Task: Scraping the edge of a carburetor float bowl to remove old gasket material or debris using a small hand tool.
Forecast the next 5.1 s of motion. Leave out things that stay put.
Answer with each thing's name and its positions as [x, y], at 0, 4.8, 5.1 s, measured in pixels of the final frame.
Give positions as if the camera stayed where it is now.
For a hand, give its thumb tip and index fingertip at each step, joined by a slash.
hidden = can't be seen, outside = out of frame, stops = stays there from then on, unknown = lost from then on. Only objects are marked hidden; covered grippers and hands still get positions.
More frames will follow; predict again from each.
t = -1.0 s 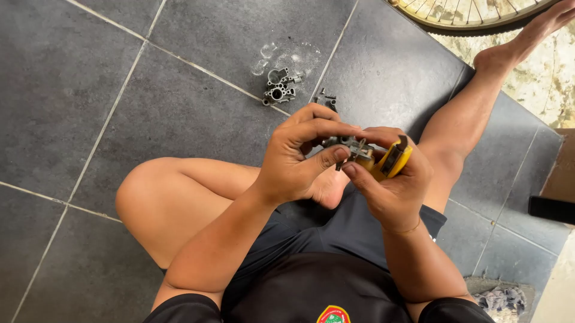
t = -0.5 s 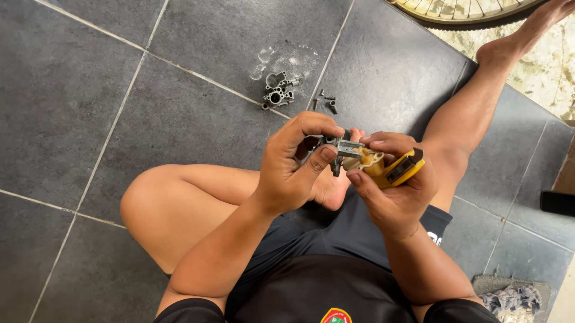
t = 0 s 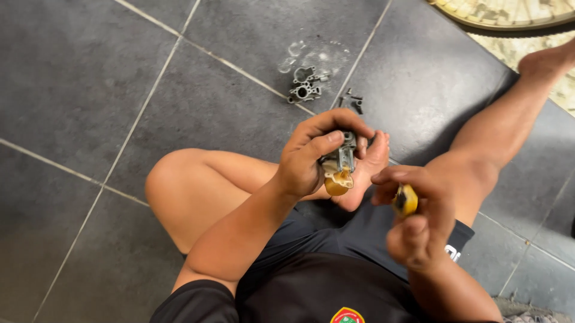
carburetor part with amber float: [339, 164] [354, 152] [370, 175]
left hand: [341, 135]/[366, 134] [352, 132]/[372, 138] [369, 156]/[391, 157]

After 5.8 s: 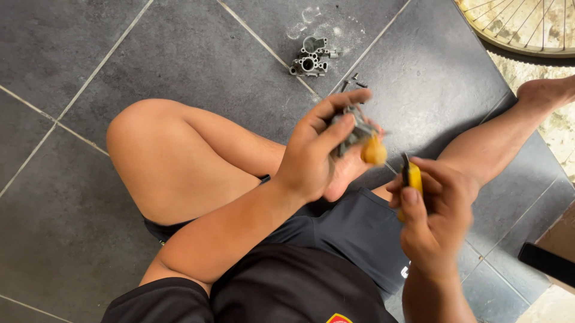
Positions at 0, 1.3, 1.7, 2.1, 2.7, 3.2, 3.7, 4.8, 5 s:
carburetor part with amber float: [358, 134] [368, 145] [371, 146] [370, 149] [385, 153] [390, 160] [392, 154] [323, 53] [313, 36]
yellow utility knife: [411, 182] [415, 156] [424, 165] [411, 162] [426, 175] [432, 175] [437, 177] [368, 95] [341, 91]
left hand: [349, 117]/[366, 101] [379, 146]/[382, 130] [378, 143]/[381, 124] [377, 147]/[383, 125] [370, 152]/[381, 118] [374, 159]/[387, 136] [375, 153]/[386, 131] [320, 53]/[334, 23] [307, 28]/[317, 19]
right hand: [408, 187]/[411, 165] [383, 151]/[393, 138] [399, 148]/[407, 146] [387, 151]/[392, 144] [379, 173]/[410, 142] [378, 173]/[402, 151] [390, 170]/[410, 149] [363, 96]/[347, 81] [341, 84]/[333, 70]

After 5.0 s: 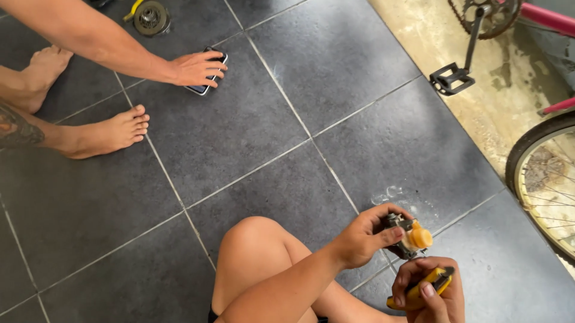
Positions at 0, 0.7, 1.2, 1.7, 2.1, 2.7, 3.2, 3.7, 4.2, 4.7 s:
carburetor part with amber float: [406, 235] [389, 229] [389, 235] [415, 281] [428, 292] [427, 302] [421, 294] [419, 289] [419, 288] [420, 295]
yellow utility knife: [424, 288] [402, 287] [417, 322] outside outside outside outside outside stops
left hand: [404, 231]/[411, 223] [394, 220]/[401, 218] [388, 227]/[393, 222] [397, 264]/[424, 260] [410, 283]/[430, 272] [415, 287]/[436, 286] [409, 276]/[429, 275] [407, 274]/[425, 272] [405, 275]/[423, 267] [404, 280]/[421, 280]
right hand: [425, 284]/[418, 265] [405, 293]/[406, 272] outside/[420, 305] outside/[431, 320] outside outside outside outside/[440, 321] outside/[444, 321] outside

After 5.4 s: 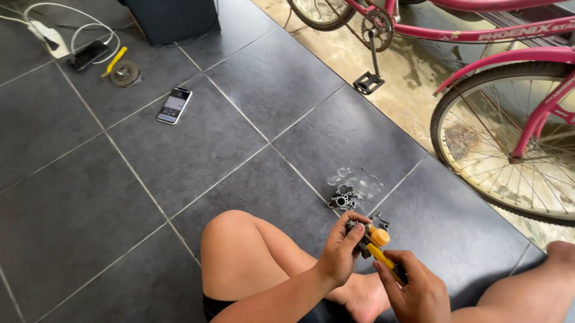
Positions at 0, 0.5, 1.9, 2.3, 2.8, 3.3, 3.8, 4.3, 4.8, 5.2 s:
carburetor part with amber float: [367, 237] [403, 224] [373, 211] [375, 216] [374, 220] [375, 220] [373, 222] [369, 223] [375, 221] [374, 221]
yellow utility knife: [385, 262] [418, 253] [388, 233] [386, 233] [385, 238] [389, 234] [381, 235] [378, 229] stops
left hand: [362, 224]/[368, 225] [399, 213]/[406, 212] [359, 203]/[377, 201] [364, 208]/[379, 205] [361, 210]/[377, 208] [362, 208]/[377, 209] [367, 208]/[382, 216] [368, 209]/[379, 215] [371, 211]/[387, 215] [369, 206]/[381, 213]
right hand: [380, 266]/[387, 255] [411, 254]/[424, 245] [382, 238]/[392, 231] [381, 240]/[396, 248] [382, 244]/[397, 253] [391, 242]/[398, 248] [377, 246]/[392, 252] [384, 240]/[384, 243] [380, 240]/[394, 255] [376, 238]/[392, 249]

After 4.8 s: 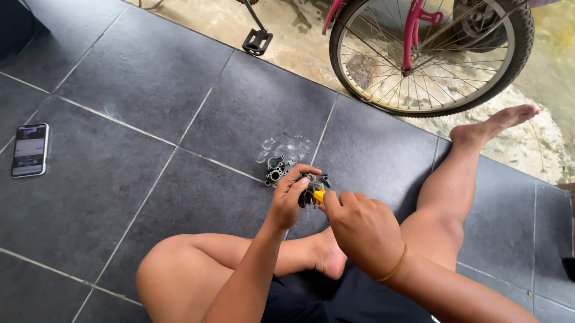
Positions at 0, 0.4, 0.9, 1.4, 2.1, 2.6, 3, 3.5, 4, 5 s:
carburetor part with amber float: [312, 189] [310, 190] [312, 191] [312, 191] [296, 186] [313, 190] [322, 199] [327, 211] [327, 205] [324, 204]
yellow utility knife: [322, 196] [318, 196] [319, 195] [318, 196] [362, 216] [355, 213] [359, 209] [367, 219] [364, 239] [342, 222]
left hand: [304, 181]/[320, 179] [299, 178]/[313, 179] [301, 178]/[315, 180] [303, 177]/[318, 178] [286, 177]/[295, 167] [308, 195]/[307, 173] [311, 201]/[318, 181] [311, 207]/[328, 197] [316, 203]/[326, 190] [313, 199]/[330, 195]
right hand: [322, 206]/[339, 214] [317, 206]/[336, 210] [318, 206]/[338, 211] [327, 197]/[338, 208] [357, 222]/[350, 204] [322, 218]/[336, 195] [330, 213]/[336, 194] [335, 225]/[341, 204] [363, 245]/[367, 221] [348, 236]/[343, 219]

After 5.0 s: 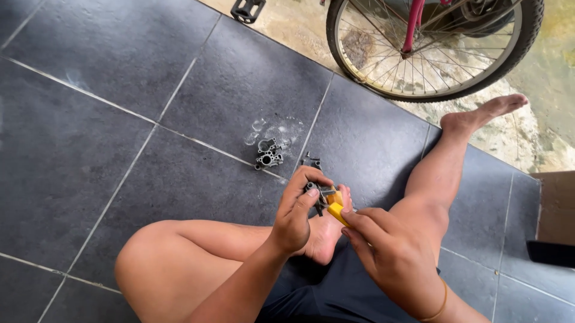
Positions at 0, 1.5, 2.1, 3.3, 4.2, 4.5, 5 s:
carburetor part with amber float: [323, 196] [313, 198] [307, 200] [307, 205] [332, 208] [336, 219] [313, 219]
yellow utility knife: [342, 215] [325, 210] [327, 221] [332, 209] [368, 213] [384, 234] [351, 238]
left hand: [313, 190]/[330, 187] [306, 178]/[325, 181] [294, 179]/[312, 186] [287, 182]/[310, 172] [320, 207]/[328, 192] [318, 215]/[329, 198] [300, 198]/[318, 194]
right hand: [348, 231]/[344, 213] [341, 229]/[330, 212] [332, 235]/[328, 215] [299, 227]/[311, 184] [325, 222]/[345, 199] [332, 233]/[361, 213] [370, 243]/[370, 216]

